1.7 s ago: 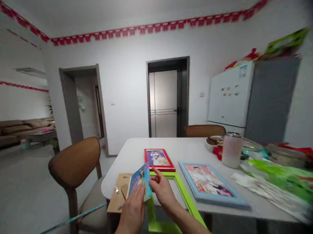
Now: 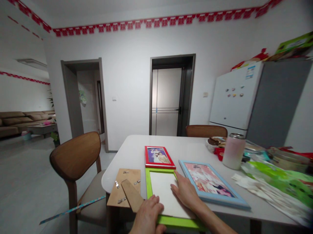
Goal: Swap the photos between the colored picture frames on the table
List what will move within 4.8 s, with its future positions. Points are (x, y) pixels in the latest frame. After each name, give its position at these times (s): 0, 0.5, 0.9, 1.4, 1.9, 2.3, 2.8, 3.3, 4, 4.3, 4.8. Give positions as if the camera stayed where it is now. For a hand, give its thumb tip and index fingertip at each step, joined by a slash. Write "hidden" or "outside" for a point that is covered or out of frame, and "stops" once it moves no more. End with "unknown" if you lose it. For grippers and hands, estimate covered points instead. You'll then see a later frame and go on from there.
blue photo of a woman: (167, 194) (165, 193) (166, 192) (208, 177) stops
brown backing board with stand: (126, 187) (126, 187) (126, 187) (128, 183) (166, 191) (170, 191) (170, 192) (168, 194) (165, 194) (167, 193) (166, 189)
left hand: (161, 233)/(165, 211) (158, 230)/(164, 212) (154, 230)/(163, 215) (117, 202)/(122, 189) (159, 214)/(164, 206) (167, 220)/(165, 212) (169, 227)/(164, 202) (169, 233)/(163, 203) outside/(163, 204) outside/(163, 204) (164, 228)/(161, 203)
right hand: (174, 184)/(174, 170) (175, 217)/(169, 191) (171, 204)/(169, 200) (131, 204)/(131, 191) (181, 205)/(174, 198) (180, 207)/(175, 201) (180, 188)/(180, 195) (166, 179)/(164, 180) (162, 172)/(163, 174) (158, 188)/(157, 193) (164, 200)/(158, 203)

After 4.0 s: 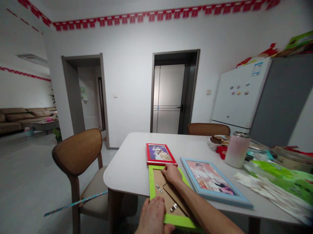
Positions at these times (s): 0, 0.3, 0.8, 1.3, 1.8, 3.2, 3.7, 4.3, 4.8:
green picture frame: (171, 192) (171, 192) (169, 190) (169, 190) (187, 178) (211, 176) stops
brown backing board with stand: (168, 191) (170, 190) (168, 186) (169, 187) (185, 175) hidden hidden hidden hidden
larger red picture frame: (160, 153) (160, 153) (160, 153) (160, 153) (160, 153) (161, 153) (158, 173) (166, 191) (168, 193)
purple wedding photo with cream back: (160, 153) (160, 153) (160, 153) (160, 153) (160, 153) (161, 153) (159, 172) hidden hidden
left hand: (172, 232)/(165, 201) (171, 230)/(166, 201) (166, 224)/(164, 200) (172, 229)/(169, 203) (192, 208)/(190, 198) (158, 171)/(155, 168) (154, 175)/(151, 169) (184, 222)/(188, 204) outside/(167, 204)
right hand: (164, 170)/(165, 172) (160, 185)/(159, 190) (167, 197)/(161, 200) (183, 198)/(173, 189) (188, 196)/(175, 193) (162, 167)/(159, 160) (163, 179)/(161, 166) (180, 187)/(174, 176) (181, 191)/(176, 190)

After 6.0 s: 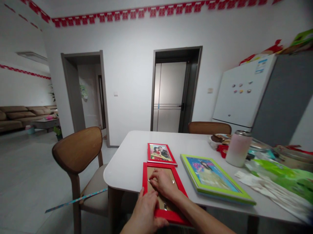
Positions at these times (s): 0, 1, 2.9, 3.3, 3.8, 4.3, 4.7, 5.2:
larger red picture frame: (165, 189) (165, 187) (172, 193) (174, 188) (172, 188) (171, 193) stops
purple wedding photo with cream back: hidden hidden (170, 190) (171, 183) (144, 182) (145, 185) (144, 178) (156, 178)
brown backing board with stand: (164, 188) (165, 186) (127, 179) stops
left hand: (169, 230)/(162, 208) (166, 226)/(160, 198) (156, 204)/(155, 187) (186, 211)/(177, 183) (136, 189)/(132, 177) (134, 203)/(133, 186) (141, 205)/(148, 181) (150, 177)/(148, 169)
right hand: (152, 181)/(150, 181) (169, 196)/(163, 183) unknown

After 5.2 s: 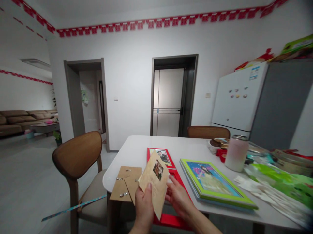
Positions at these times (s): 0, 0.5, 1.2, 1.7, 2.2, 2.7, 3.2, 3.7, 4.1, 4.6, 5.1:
larger red picture frame: (170, 196) (170, 196) (169, 195) (167, 196) (168, 194) (168, 194) (168, 194) (168, 190) stops
purple wedding photo with cream back: (155, 182) (170, 191) (168, 192) (166, 195) (166, 192) (169, 202) hidden hidden hidden hidden hidden
brown backing board with stand: (127, 183) (127, 183) (127, 183) (127, 183) (128, 183) (155, 179) (172, 192) (168, 189) stops
left hand: (149, 181)/(148, 174) (159, 212)/(157, 190) (158, 213)/(157, 193) outside/(151, 193) (120, 202)/(125, 185) (150, 195)/(158, 185) (173, 213)/(180, 207) (166, 225)/(161, 200) (166, 222)/(160, 196) (166, 221)/(161, 198) (166, 224)/(161, 200)
right hand: (165, 180)/(164, 171) (179, 180)/(172, 172) (175, 183)/(171, 178) (172, 186)/(169, 176) (165, 190)/(162, 184) (169, 191)/(166, 182) (187, 209)/(182, 198) (177, 188)/(172, 185) (178, 188)/(177, 193) (171, 211)/(165, 213) (159, 189)/(153, 188)

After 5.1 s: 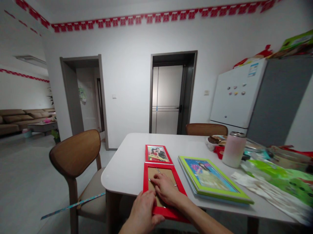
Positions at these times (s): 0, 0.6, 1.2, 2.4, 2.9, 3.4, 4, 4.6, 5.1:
larger red picture frame: (164, 188) (162, 187) (163, 190) (211, 166) (210, 173) stops
purple wedding photo with cream back: hidden hidden hidden (211, 164) (210, 171) stops
smaller red picture frame: (158, 154) (158, 154) (158, 154) (158, 154) (158, 154) (158, 155) (161, 176) (158, 185) (159, 186)
photo of couple in red and black: (157, 153) (157, 153) (157, 153) (157, 153) (157, 153) (158, 154) (161, 174) hidden hidden
left hand: (163, 221)/(159, 197) (161, 220)/(157, 202) (161, 226)/(156, 196) (198, 178)/(187, 163) (185, 183)/(177, 171) (157, 183)/(154, 170) (168, 196)/(171, 185) (145, 200)/(139, 191) (151, 215)/(153, 200)
right hand: (157, 186)/(151, 185) (153, 183)/(147, 183) (158, 169)/(158, 172) (222, 166)/(215, 161) (216, 165)/(215, 160) (162, 172)/(158, 162) (184, 183)/(180, 172) (160, 193)/(154, 185) (158, 200)/(154, 200)

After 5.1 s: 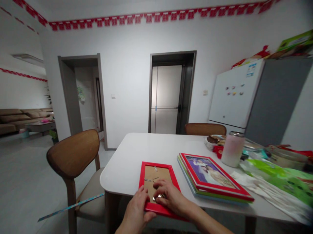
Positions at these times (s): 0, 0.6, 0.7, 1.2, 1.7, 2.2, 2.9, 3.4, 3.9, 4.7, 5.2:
smaller red picture frame: (159, 187) (160, 187) (161, 187) (161, 187) (162, 186) (163, 188) (162, 184) (162, 178) (163, 182) (163, 186) (163, 186)
photo of couple in red and black: hidden hidden hidden hidden hidden hidden (161, 183) (160, 174) (136, 178) (138, 181) (139, 173)
smaller brown backing board with stand: (158, 185) (159, 185) (158, 185) (159, 186) (161, 185) (158, 177) (127, 178) (119, 178) stops
left hand: (151, 215)/(153, 200) (152, 217)/(150, 191) (153, 217)/(150, 192) (152, 217)/(150, 193) (153, 215)/(151, 193) (151, 193)/(148, 178) (116, 179)/(116, 173) (169, 191)/(166, 174) (124, 180)/(121, 172) (132, 194)/(134, 181) (142, 186)/(145, 170)
right hand: (158, 200)/(154, 200) (148, 173)/(148, 176) (151, 170)/(151, 172) (163, 175)/(158, 173) (170, 179)/(166, 178) (165, 182)/(161, 174) (179, 184)/(175, 176) (173, 172)/(175, 161) unknown

